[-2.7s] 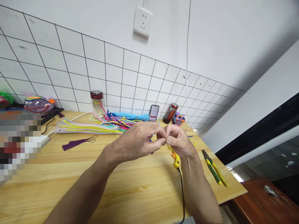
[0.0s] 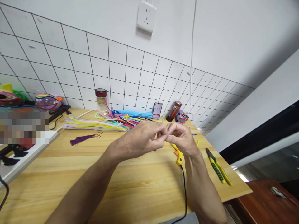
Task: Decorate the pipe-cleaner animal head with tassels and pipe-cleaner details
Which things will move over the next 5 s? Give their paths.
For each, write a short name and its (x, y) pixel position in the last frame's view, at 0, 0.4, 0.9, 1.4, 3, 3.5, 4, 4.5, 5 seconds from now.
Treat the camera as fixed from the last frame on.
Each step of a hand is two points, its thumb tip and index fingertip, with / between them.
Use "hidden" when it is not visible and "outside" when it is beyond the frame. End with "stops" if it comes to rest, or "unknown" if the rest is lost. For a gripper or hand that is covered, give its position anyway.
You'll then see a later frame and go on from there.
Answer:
left hand: (160, 137)/(161, 142) (161, 137)/(160, 143) (142, 113)/(138, 118) (123, 108)/(122, 113) (125, 120)/(129, 124) unknown
right hand: (166, 139)/(168, 138) (164, 138)/(167, 137) (169, 133)/(169, 134) (192, 130)/(191, 131) (181, 135)/(180, 138) (161, 137)/(159, 136) (154, 138)/(151, 138) (153, 140)/(151, 139) (151, 141)/(150, 142)

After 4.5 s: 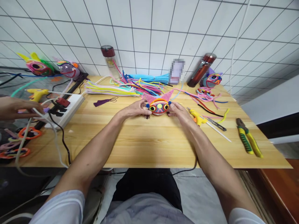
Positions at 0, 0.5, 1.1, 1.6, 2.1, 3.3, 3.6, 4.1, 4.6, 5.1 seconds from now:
right hand: (168, 104)/(166, 104) (166, 106)/(165, 107) (166, 105)/(165, 107) (164, 106)/(164, 107) (167, 105)/(167, 104) (172, 106)/(174, 101) (164, 107)/(165, 103) (163, 109)/(164, 104) (162, 111)/(164, 104) (162, 111)/(164, 104)

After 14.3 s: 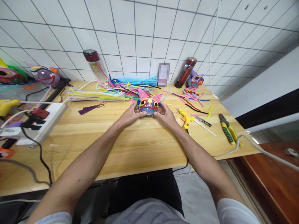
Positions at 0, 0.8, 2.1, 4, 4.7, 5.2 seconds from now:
pipe-cleaner animal head with pink ears and tassels: (149, 105) (150, 105) (150, 107) (150, 108) (149, 106) (130, 89)
pliers with yellow-green handles: (228, 129) (228, 129) (228, 129) (233, 130) (183, 128) (140, 126)
left hand: (150, 112)/(147, 103) (150, 113)/(146, 104) (150, 115)/(144, 107) (151, 113)/(145, 100) (150, 112)/(143, 102) (130, 93)/(127, 91)
right hand: (155, 113)/(157, 102) (154, 112)/(157, 103) (155, 111)/(156, 104) (228, 127)/(233, 128) unknown

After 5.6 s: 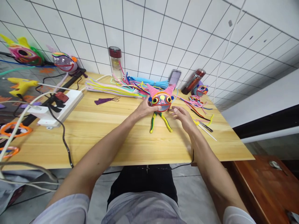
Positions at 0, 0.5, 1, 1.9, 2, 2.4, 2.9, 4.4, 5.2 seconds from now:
pipe-cleaner animal head with pink ears and tassels: (161, 101) (164, 111) (163, 115) (163, 116) (164, 116) (163, 120) (162, 120) (162, 118) (160, 110)
left hand: (162, 108)/(156, 98) (165, 120)/(160, 104) (161, 125)/(156, 111) (161, 127)/(156, 110) (160, 126)/(156, 111) (159, 129)/(154, 109) (157, 129)/(152, 119) (156, 128)/(155, 116) (156, 119)/(156, 106)
right hand: (172, 108)/(169, 108) (170, 117)/(168, 113) (167, 121)/(167, 117) (168, 123)/(166, 118) (167, 123)/(166, 117) (168, 127)/(168, 117) (167, 130)/(168, 122) (163, 127)/(166, 122) (164, 118)/(164, 114)

